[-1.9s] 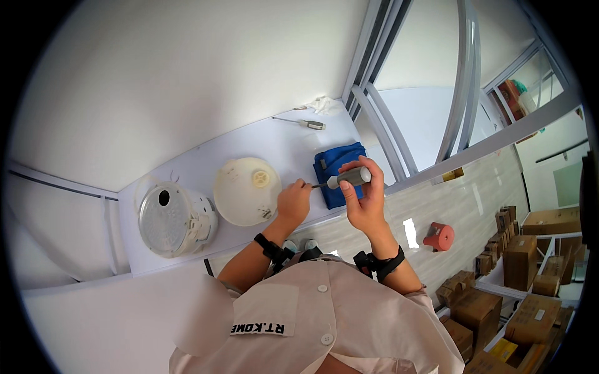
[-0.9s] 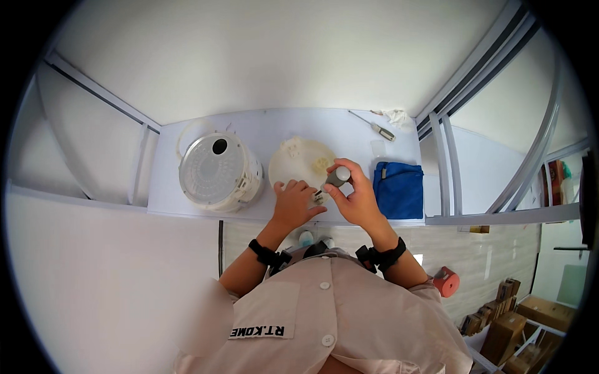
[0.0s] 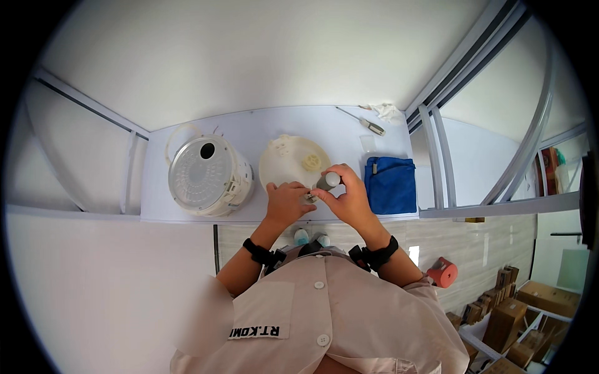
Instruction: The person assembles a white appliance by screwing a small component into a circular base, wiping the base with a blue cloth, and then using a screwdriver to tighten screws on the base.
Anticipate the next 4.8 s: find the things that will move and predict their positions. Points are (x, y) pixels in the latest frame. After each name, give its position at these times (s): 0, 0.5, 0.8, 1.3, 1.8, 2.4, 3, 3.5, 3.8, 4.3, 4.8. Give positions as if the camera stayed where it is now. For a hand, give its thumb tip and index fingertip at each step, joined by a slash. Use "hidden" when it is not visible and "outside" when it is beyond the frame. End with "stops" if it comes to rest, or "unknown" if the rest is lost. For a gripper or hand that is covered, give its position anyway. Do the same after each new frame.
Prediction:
grey-handled screwdriver with black shaft: (327, 182) (323, 181) (329, 177) (323, 180) (320, 179) (307, 180) (319, 179) (317, 179) (319, 179) (318, 180) (318, 175)
left hand: (314, 210)/(308, 194) (312, 208)/(310, 195) (312, 208)/(307, 194) (310, 205)/(305, 192) (308, 206)/(302, 192) (308, 207)/(304, 192) (312, 209)/(310, 193) (314, 207)/(307, 193) (313, 208)/(309, 193) (315, 207)/(308, 193) (311, 195)/(308, 191)
right hand: (315, 191)/(325, 168) (316, 188)/(318, 161) (318, 177)/(332, 166) (332, 185)/(326, 173) (307, 186)/(305, 160) (305, 185)/(306, 167) (322, 182)/(318, 162) (319, 189)/(313, 168) (320, 185)/(313, 162) (317, 189)/(309, 164) (318, 184)/(308, 161)

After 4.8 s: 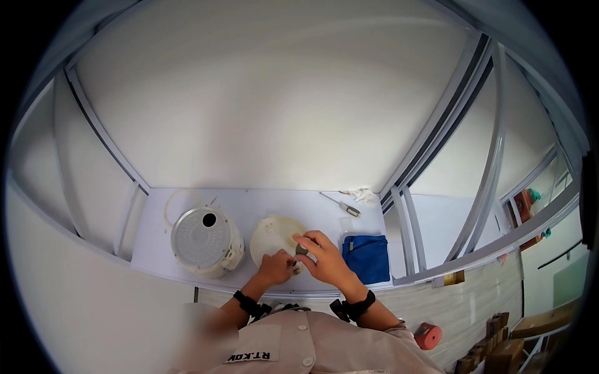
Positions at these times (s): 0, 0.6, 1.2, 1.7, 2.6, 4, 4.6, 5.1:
grey-handled screwdriver with black shaft: (302, 250) (298, 248) (291, 253) (304, 245) (352, 236) (370, 252) (329, 249) (316, 251)
left hand: (294, 269)/(292, 266) (296, 268)/(295, 264) (295, 267)/(290, 264) (292, 263)/(288, 260) (304, 261)/(304, 258) (320, 266)/(323, 265) (299, 283)/(290, 265) (286, 280)/(288, 266)
right hand: (302, 257)/(294, 238) (295, 257)/(290, 237) (294, 259)/(284, 239) (304, 251)/(301, 231) (354, 239)/(371, 220) (370, 255)/(383, 238) (327, 253)/(337, 232) (314, 256)/(320, 238)

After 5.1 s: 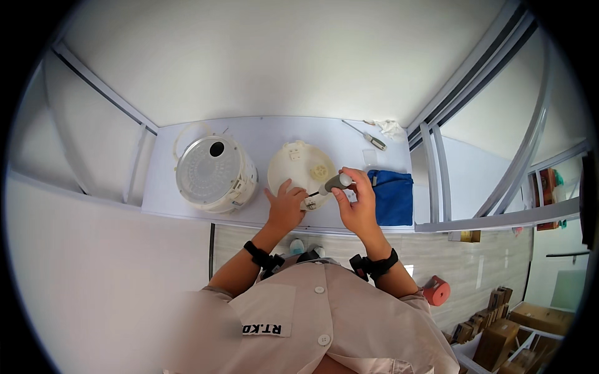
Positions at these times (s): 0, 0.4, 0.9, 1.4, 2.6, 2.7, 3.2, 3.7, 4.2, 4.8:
grey-handled screwdriver with black shaft: (336, 184) (335, 185) (332, 186) (333, 182) (315, 184) (312, 185) (312, 191) (313, 185) stops
right hand: (333, 189)/(341, 169) (333, 190)/(342, 170) (328, 192)/(337, 171) (326, 187)/(342, 170) (309, 193)/(312, 168) (311, 192)/(310, 167) (310, 197)/(307, 177) (312, 191)/(310, 168) (318, 188)/(315, 166) (313, 193)/(309, 176)

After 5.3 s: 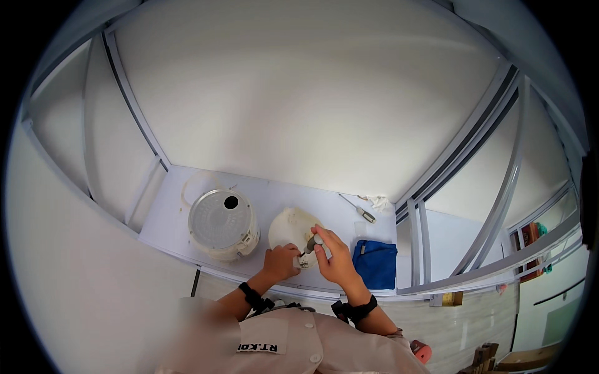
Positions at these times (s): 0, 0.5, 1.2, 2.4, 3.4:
grey-handled screwdriver with black shaft: (314, 243) (310, 242) (311, 241) (324, 234) (378, 252)
left hand: (297, 271)/(298, 257) (299, 261)/(297, 257) (299, 259)/(297, 258) (298, 257)/(293, 255) (326, 268)/(328, 268)
right hand: (310, 248)/(314, 228) (306, 250)/(311, 226) (311, 248)/(312, 224) (319, 243)/(329, 215) (371, 255)/(392, 238)

